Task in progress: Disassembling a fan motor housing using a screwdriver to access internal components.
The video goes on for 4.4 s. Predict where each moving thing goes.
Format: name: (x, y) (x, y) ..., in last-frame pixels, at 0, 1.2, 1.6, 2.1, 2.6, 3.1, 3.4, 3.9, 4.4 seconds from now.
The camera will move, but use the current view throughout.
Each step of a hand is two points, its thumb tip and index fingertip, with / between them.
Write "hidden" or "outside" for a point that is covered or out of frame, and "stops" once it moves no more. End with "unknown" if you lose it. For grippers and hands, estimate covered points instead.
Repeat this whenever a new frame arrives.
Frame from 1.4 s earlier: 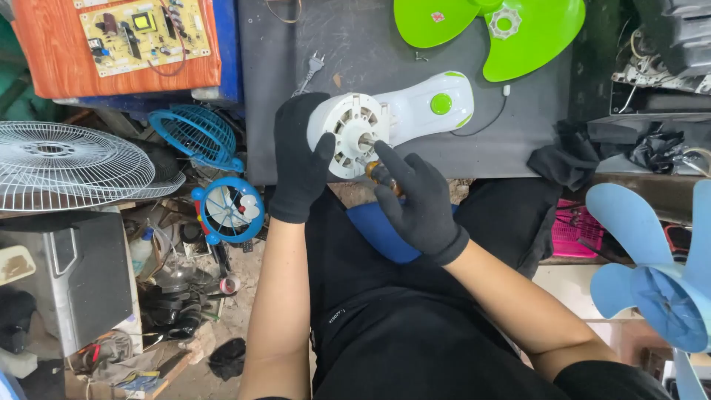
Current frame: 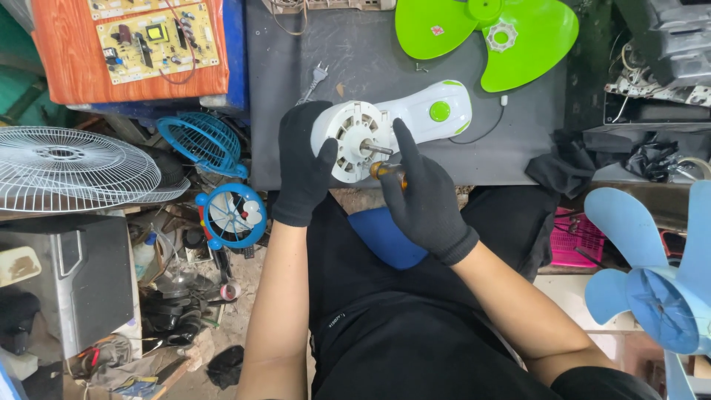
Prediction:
white fan body with motor housing and green knob: (384, 128) (383, 122) (373, 118) (370, 113) (380, 126) (386, 132) stops
screwdriver with amber handle: (383, 171) (379, 162) (380, 154) (373, 158) (375, 166) (380, 164) stops
left hand: (344, 136)/(323, 106) (336, 123)/(332, 89) (334, 123)/(332, 89) (331, 126)/(327, 91) (333, 123)/(327, 91) (338, 129)/(331, 97) (339, 130)/(329, 97) (341, 128)/(330, 96) (349, 139)/(331, 99)
right hand: (385, 173)/(399, 122) (371, 174)/(392, 114) (384, 158)/(403, 105) (383, 156)/(397, 106) (377, 160)/(387, 109) (376, 157)/(395, 103) (379, 157)/(392, 101) (383, 159)/(399, 107) (390, 160)/(407, 107)

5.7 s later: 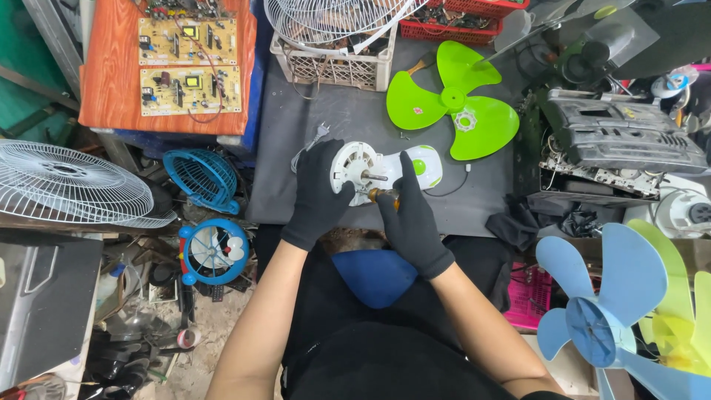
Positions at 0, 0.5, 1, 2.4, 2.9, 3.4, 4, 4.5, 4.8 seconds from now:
right hand: (380, 193)/(405, 153) (376, 191)/(399, 154) (379, 193)/(401, 156) (375, 192)/(403, 154) (379, 192)/(399, 153) (382, 193)/(401, 151) (378, 192)/(399, 156) (377, 194)/(393, 161) (377, 194)/(394, 161)

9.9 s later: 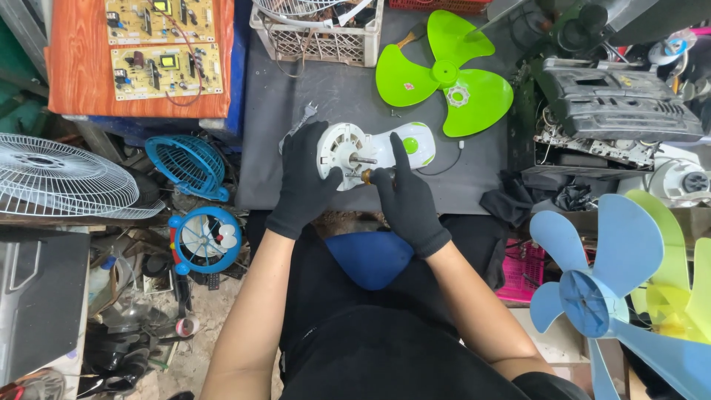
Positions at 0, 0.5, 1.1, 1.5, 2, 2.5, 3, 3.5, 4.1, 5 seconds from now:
screwdriver with amber handle: (369, 176) (370, 174) (369, 175) (367, 177) (368, 178) (370, 178) (371, 177) (372, 185) (368, 190) (361, 190)
right hand: (378, 174)/(396, 138) (375, 175)/(397, 132) (373, 171)/(387, 134) (371, 174)/(387, 137) (372, 176)/(390, 137) (380, 174)/(391, 140) (376, 173)/(386, 138) (363, 186)/(364, 170) (352, 188)/(359, 178) (349, 182)/(348, 169)

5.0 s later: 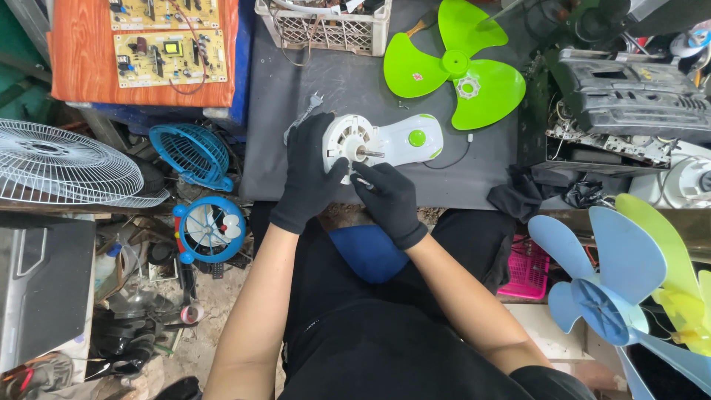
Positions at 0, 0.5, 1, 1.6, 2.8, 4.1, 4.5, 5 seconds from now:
screwdriver with amber handle: (368, 184) (367, 183) (367, 182) (367, 188) (387, 184) (379, 175) stops
right hand: (355, 176)/(355, 163) (357, 176)/(352, 164) (356, 175)/(355, 166) (360, 182)/(352, 168) (376, 180)/(380, 170) (387, 166)/(390, 153) (384, 168)/(391, 143) (380, 174)/(395, 134)

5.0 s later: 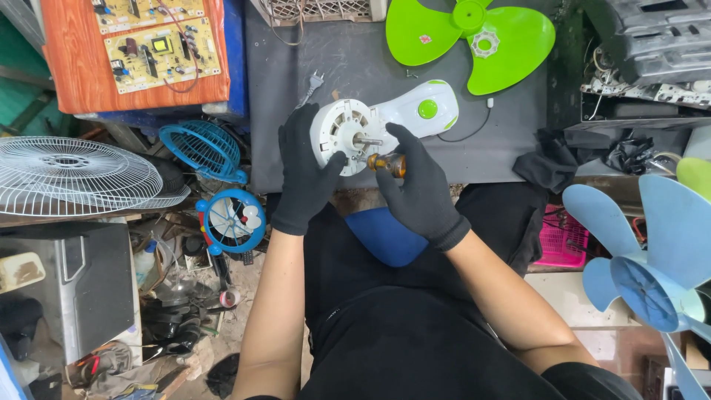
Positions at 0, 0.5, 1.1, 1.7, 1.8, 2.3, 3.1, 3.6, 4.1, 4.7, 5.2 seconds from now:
screwdriver with amber handle: (382, 162) (381, 162) (385, 165) (386, 165) (389, 165) (392, 172) (377, 174) (375, 180) (376, 179) (374, 175) hidden
left hand: (343, 150)/(313, 110) (342, 152)/(315, 110) (343, 153)/(314, 110) (343, 152)/(314, 109) (342, 154)/(314, 109) (342, 152)/(313, 109) (343, 150)/(314, 111) (342, 147)/(311, 108) (346, 153)/(316, 114) (344, 145)/(321, 100) (340, 139)/(319, 92)
right hand: (380, 165)/(392, 117) (383, 159)/(392, 124) (384, 162)/(381, 148) (382, 167)/(379, 155) (388, 169)/(386, 158) (362, 164)/(366, 154) (355, 159)/(355, 153) (357, 161)/(351, 151) (363, 172)/(350, 153) (365, 158)/(349, 150) (355, 156)/(347, 151)

